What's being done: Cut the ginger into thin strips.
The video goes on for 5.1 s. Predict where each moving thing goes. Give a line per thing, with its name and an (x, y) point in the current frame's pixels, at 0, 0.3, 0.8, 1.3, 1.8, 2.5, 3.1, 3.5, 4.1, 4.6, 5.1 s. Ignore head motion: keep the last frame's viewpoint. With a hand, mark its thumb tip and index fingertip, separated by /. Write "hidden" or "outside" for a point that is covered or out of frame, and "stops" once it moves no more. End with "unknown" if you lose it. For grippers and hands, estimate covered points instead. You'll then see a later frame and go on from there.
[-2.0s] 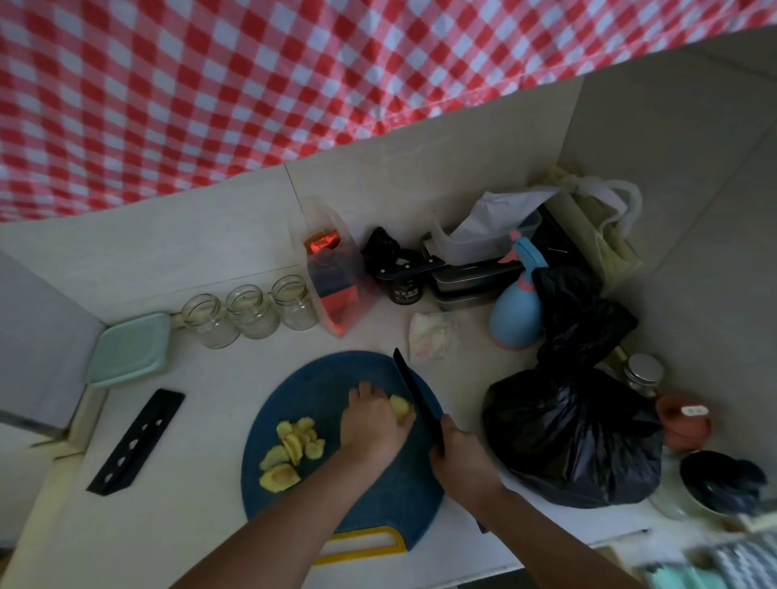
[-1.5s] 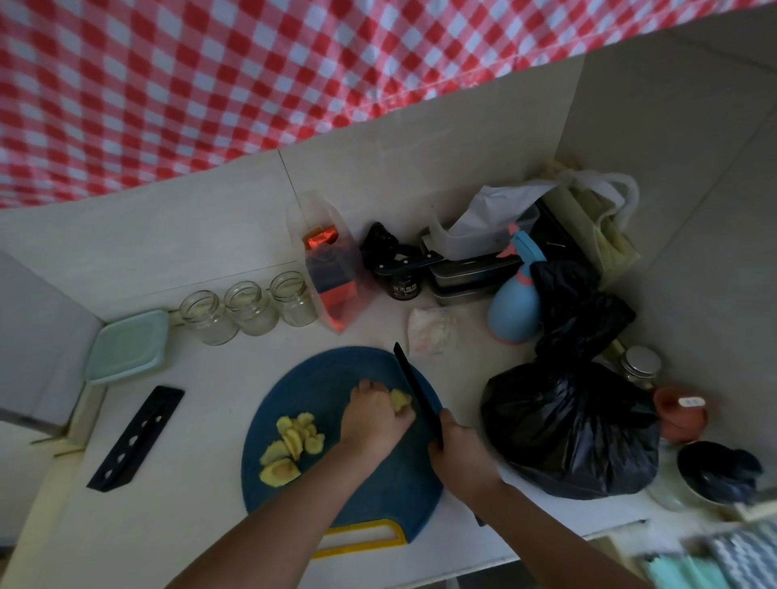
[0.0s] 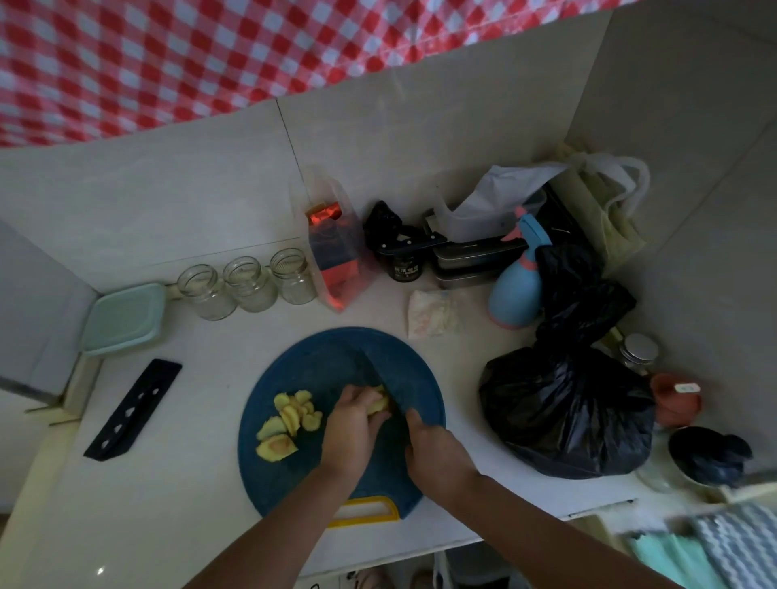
black kitchen knife: (397, 404) (398, 406) (399, 405) (397, 416) (399, 415) (412, 415) (397, 425) (398, 422) (397, 417) (408, 415) (400, 422)
left hand: (388, 416)/(382, 401) (387, 407)/(375, 385) (388, 415)/(382, 407) (387, 415)/(379, 406) (386, 415)/(381, 406) (382, 416)/(378, 405) (382, 418)/(379, 405) (383, 418)/(380, 404) (383, 421)/(379, 410) stops
right hand: (411, 436)/(405, 408) (412, 433)/(410, 405) (410, 432)/(407, 406) (402, 434)/(413, 426) (415, 443)/(412, 416) (421, 431)/(421, 424) (405, 441)/(413, 427) (412, 449)/(411, 427) (409, 441)/(406, 419) (414, 424)/(420, 424) (408, 436)/(414, 424)

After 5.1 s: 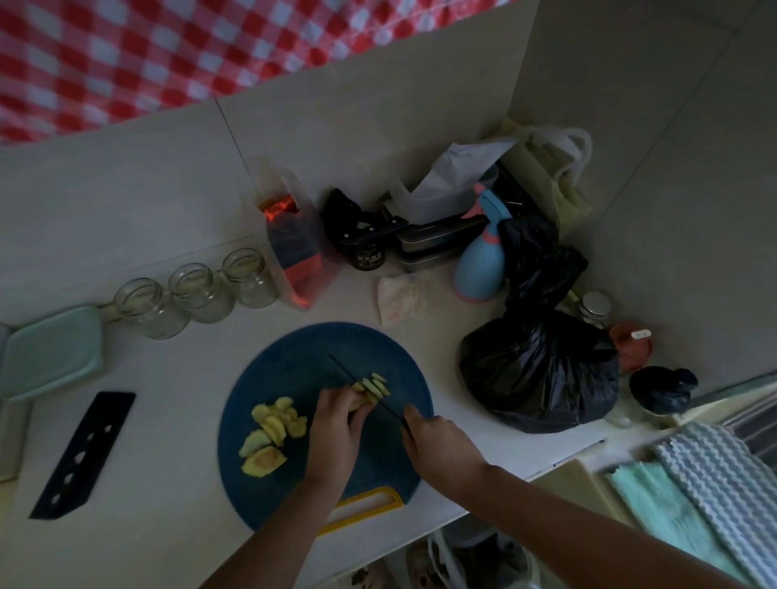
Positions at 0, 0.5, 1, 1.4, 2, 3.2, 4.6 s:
right hand: (401, 423)/(403, 410) (399, 430)/(399, 411) (401, 446)/(390, 411) (395, 430)/(385, 401) (398, 416)/(398, 413) (393, 424)/(387, 409) (393, 419)/(395, 418)

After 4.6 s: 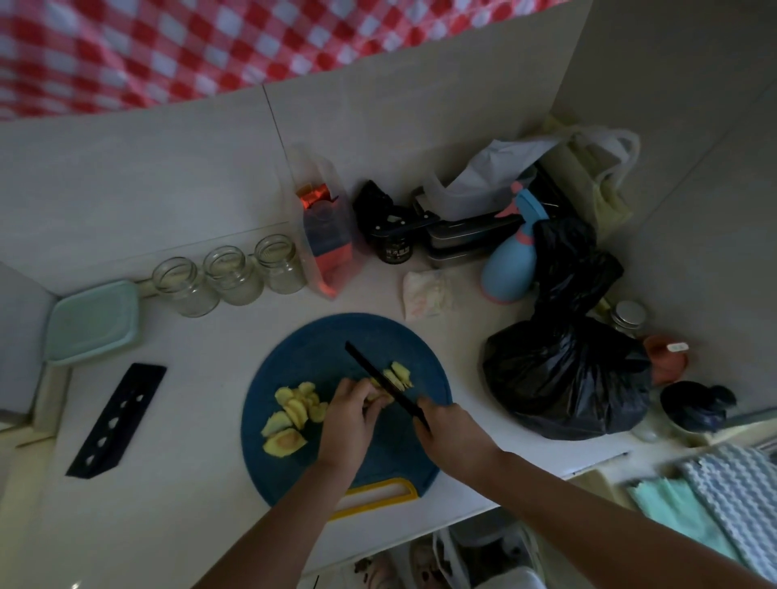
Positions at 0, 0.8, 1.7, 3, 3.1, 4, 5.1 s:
black kitchen knife: (404, 402) (395, 400) (392, 398) (410, 394) (410, 394) (405, 403) (389, 396)
right hand: (414, 412)/(415, 411) (405, 413)/(406, 413) (404, 416)/(401, 386) (429, 419)/(427, 414) (428, 421)/(436, 419) (403, 405)/(412, 413) (395, 408)/(397, 406)

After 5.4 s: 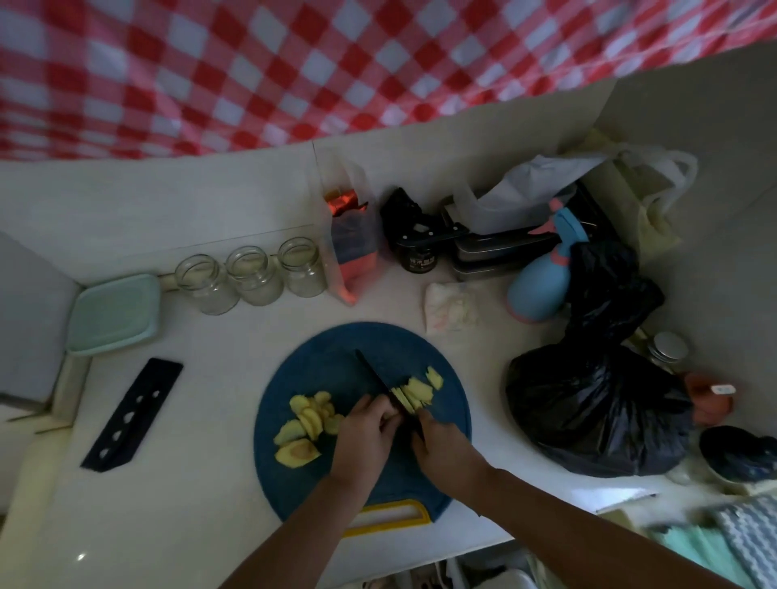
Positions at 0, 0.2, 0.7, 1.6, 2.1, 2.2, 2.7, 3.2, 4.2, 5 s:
black kitchen knife: (403, 410) (412, 411) (424, 415) (418, 425) (420, 426) (418, 429) (412, 422) (408, 417) (418, 423) (419, 424)
left hand: (398, 421)/(392, 423) (398, 420)/(395, 420) (395, 421)/(392, 417) (395, 421)/(390, 423) (397, 421)/(388, 419) (397, 419)/(390, 412) (398, 408)/(389, 410) (399, 408)/(390, 415) (392, 408)/(385, 412) (390, 406)/(389, 413)
right hand: (409, 428)/(409, 425) (414, 422)/(416, 424) (428, 426)/(429, 425) (422, 434)/(420, 434) (425, 436)/(419, 421) (423, 440)/(420, 426) (422, 439)/(418, 428) (415, 435)/(411, 419) (422, 432)/(416, 426) (420, 430)/(416, 424)

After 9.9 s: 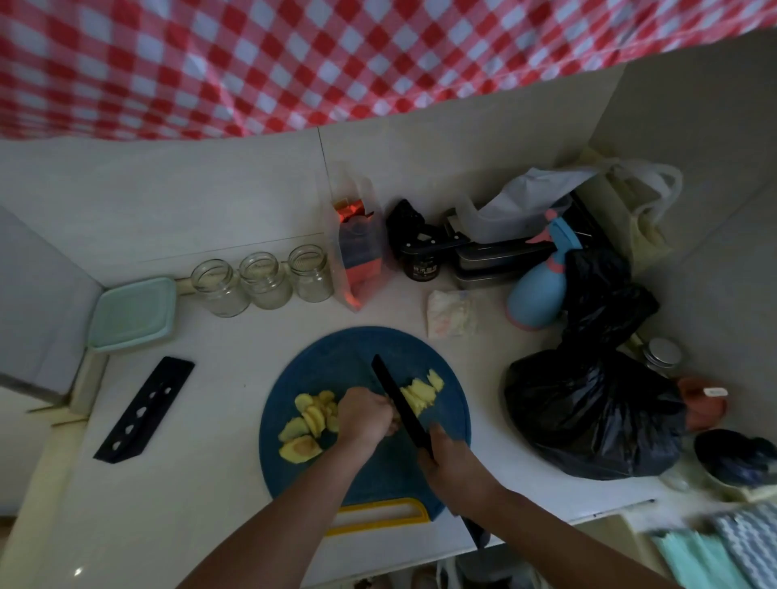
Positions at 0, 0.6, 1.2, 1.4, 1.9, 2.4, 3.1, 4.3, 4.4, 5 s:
black kitchen knife: (416, 432) (405, 421) (418, 427) (420, 426) (424, 434) (430, 432) (397, 453) (417, 446) (417, 445) (401, 431)
peeled ginger chunk: (397, 415) (396, 415) (396, 414) (395, 413) (388, 413) (374, 410) (370, 436) (391, 431) (391, 431) hidden
left hand: (387, 408)/(395, 413) (390, 413)/(400, 418) (392, 409)/(389, 409) (396, 409)/(391, 411) (385, 408)/(384, 409) (372, 404)/(371, 405) (371, 427)/(367, 430) (391, 429)/(384, 430) stops
right hand: (417, 442)/(417, 438) (406, 432)/(407, 428) (420, 440)/(422, 440) (423, 440)/(424, 440) (425, 445)/(427, 445) (432, 444)/(436, 449) (401, 467)/(404, 466) (423, 456)/(418, 450) (422, 456)/(421, 454) (404, 446)/(404, 446)

